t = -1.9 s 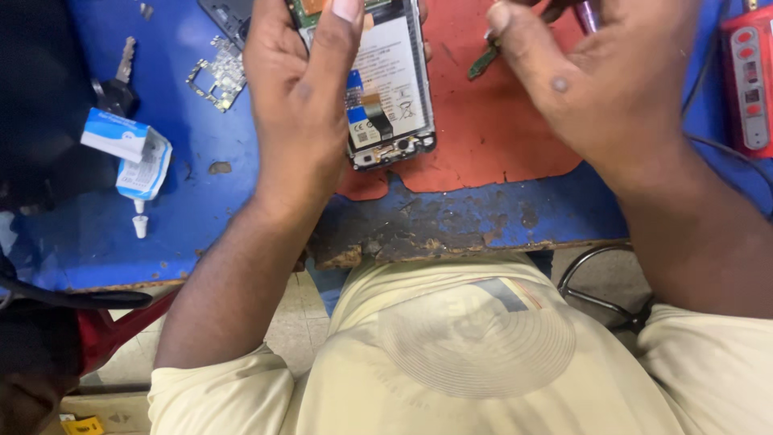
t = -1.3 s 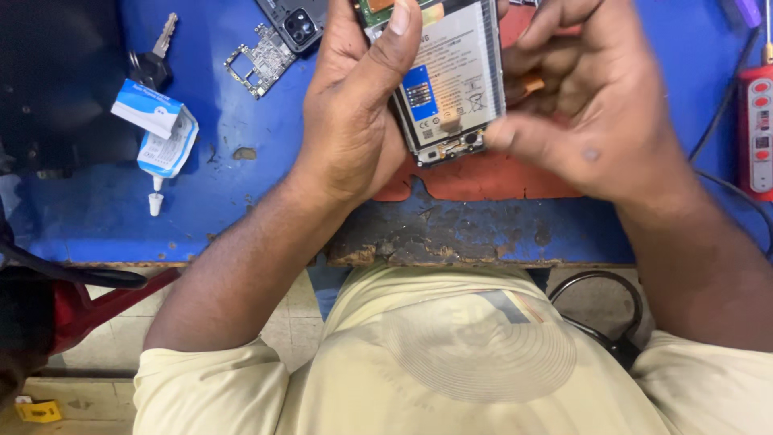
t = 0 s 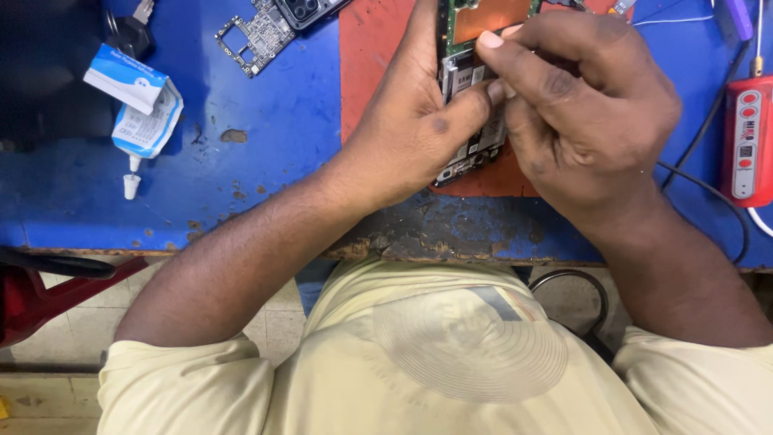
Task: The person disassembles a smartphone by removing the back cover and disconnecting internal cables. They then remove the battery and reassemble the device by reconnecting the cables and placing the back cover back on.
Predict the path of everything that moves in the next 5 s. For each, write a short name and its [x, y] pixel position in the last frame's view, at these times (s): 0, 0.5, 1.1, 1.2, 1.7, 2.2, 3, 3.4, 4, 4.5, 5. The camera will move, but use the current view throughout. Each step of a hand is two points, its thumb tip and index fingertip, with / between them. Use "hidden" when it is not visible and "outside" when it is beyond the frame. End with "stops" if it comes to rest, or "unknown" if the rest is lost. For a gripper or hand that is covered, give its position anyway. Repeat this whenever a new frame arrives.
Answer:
opened smartphone with exposed battery and board: [479, 75] [479, 81] [462, 77] [463, 79] [464, 79] [455, 79] [459, 68] [474, 71] [504, 67] [494, 81] [487, 82]
left hand: [500, 89]/outside [490, 98]/outside [483, 45]/[484, 18] [485, 50]/[481, 27] [483, 55]/[472, 27] [476, 50]/[462, 24] outside/[480, 18] [411, 7]/outside [450, 33]/outside [478, 122]/outside [477, 119]/outside
right hand: [518, 83]/[495, 54] [520, 86]/[485, 48] [579, 57]/[556, 40] [574, 63]/[544, 46] [557, 71]/[525, 41] [532, 91]/[507, 34] [565, 68]/[568, 34] [526, 72]/[550, 20] [500, 117]/[532, 36] [494, 134]/[505, 51] [490, 136]/[499, 61]

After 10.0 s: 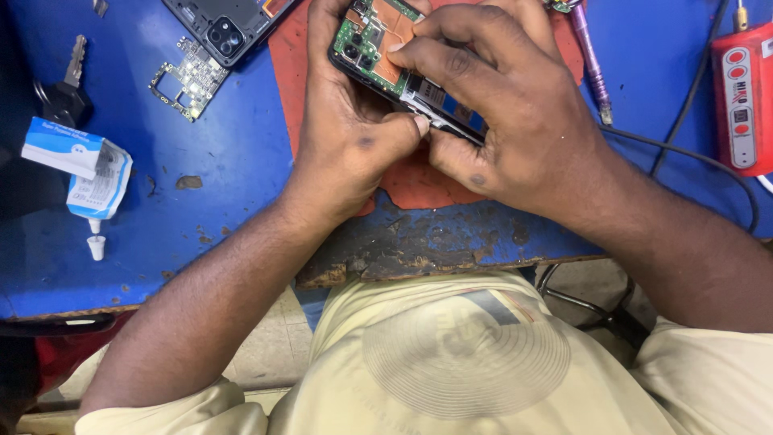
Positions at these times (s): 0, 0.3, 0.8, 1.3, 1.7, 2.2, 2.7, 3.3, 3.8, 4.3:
left hand: [415, 120]/outside [414, 121]/outside [413, 121]/outside [413, 122]/outside [414, 122]/outside [415, 123]/[371, 2] [414, 123]/outside [415, 125]/outside [415, 124]/outside [413, 125]/[368, 1]

